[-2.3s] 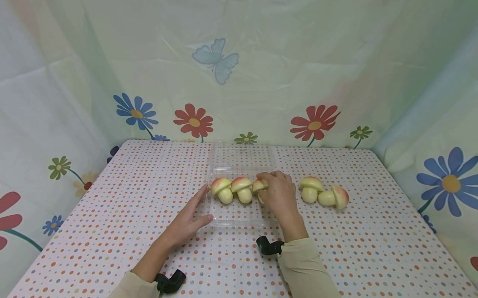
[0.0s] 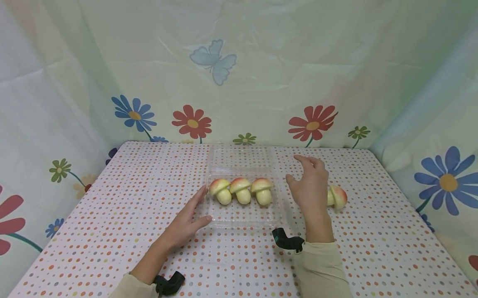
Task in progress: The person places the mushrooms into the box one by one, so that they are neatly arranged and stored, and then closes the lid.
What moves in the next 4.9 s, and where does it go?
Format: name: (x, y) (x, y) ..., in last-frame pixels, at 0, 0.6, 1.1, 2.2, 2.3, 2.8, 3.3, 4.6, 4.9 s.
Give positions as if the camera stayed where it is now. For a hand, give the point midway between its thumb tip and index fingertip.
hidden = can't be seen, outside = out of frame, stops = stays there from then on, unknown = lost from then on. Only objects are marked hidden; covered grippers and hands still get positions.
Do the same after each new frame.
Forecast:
yellow toy mushroom with red-tipped cap: (311, 188) (311, 188) (305, 187) (303, 187) (303, 186) (303, 181) (305, 174) (295, 165) (293, 164)
right hand: (303, 166) (314, 177) (312, 183) (316, 183) (315, 182) (316, 177) (318, 170) (308, 163) (306, 162)

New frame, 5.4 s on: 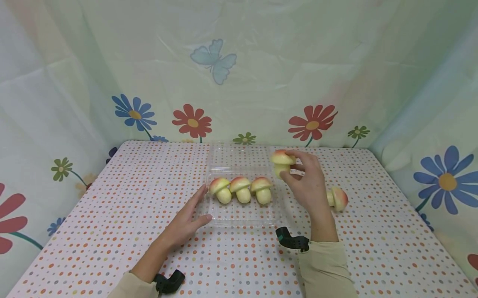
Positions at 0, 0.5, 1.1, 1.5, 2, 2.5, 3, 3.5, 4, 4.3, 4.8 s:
yellow toy mushroom with red-tipped cap: (282, 162) (273, 165) (259, 173) (250, 178) (240, 192) (235, 202) (234, 208) stops
right hand: (295, 163) (285, 166) (271, 172) (261, 178) (250, 191) (245, 200) (245, 207) (246, 208) (247, 206) (246, 204) (245, 194)

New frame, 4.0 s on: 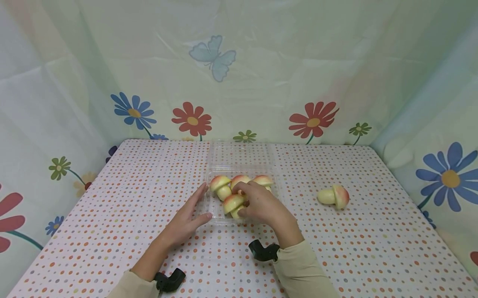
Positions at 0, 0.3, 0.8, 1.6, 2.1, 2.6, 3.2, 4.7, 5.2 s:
right hand: (248, 204) (247, 202) (246, 192) (264, 173) (289, 161) (308, 157) (331, 157) (349, 189) (352, 184)

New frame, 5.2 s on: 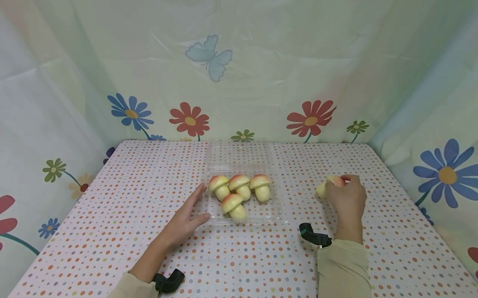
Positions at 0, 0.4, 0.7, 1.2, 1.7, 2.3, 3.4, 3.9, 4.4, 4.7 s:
yellow toy mushroom with red-tipped cap: (331, 186) (331, 179) (332, 176) (330, 173) (322, 170) (308, 167) (280, 172) (273, 177) (263, 186) (260, 192)
right hand: (350, 182) (350, 174) (350, 171) (346, 167) (338, 162) (319, 160) (291, 165) (281, 172) (273, 182) (268, 188)

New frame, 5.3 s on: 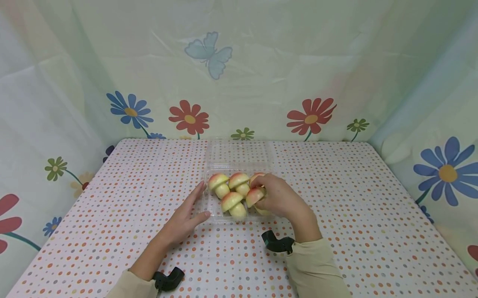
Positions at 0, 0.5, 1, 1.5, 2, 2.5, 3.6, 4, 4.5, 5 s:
right hand: (266, 197) (264, 202) (265, 203) (265, 202) (271, 194) (283, 172) (290, 160) (283, 162) stops

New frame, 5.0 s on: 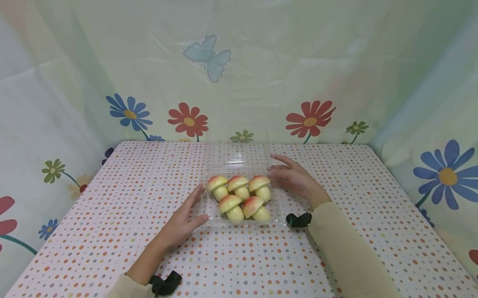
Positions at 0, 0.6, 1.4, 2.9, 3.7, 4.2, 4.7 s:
right hand: (282, 163) (282, 161) (287, 164) (288, 182) (292, 199) (288, 205) (289, 205)

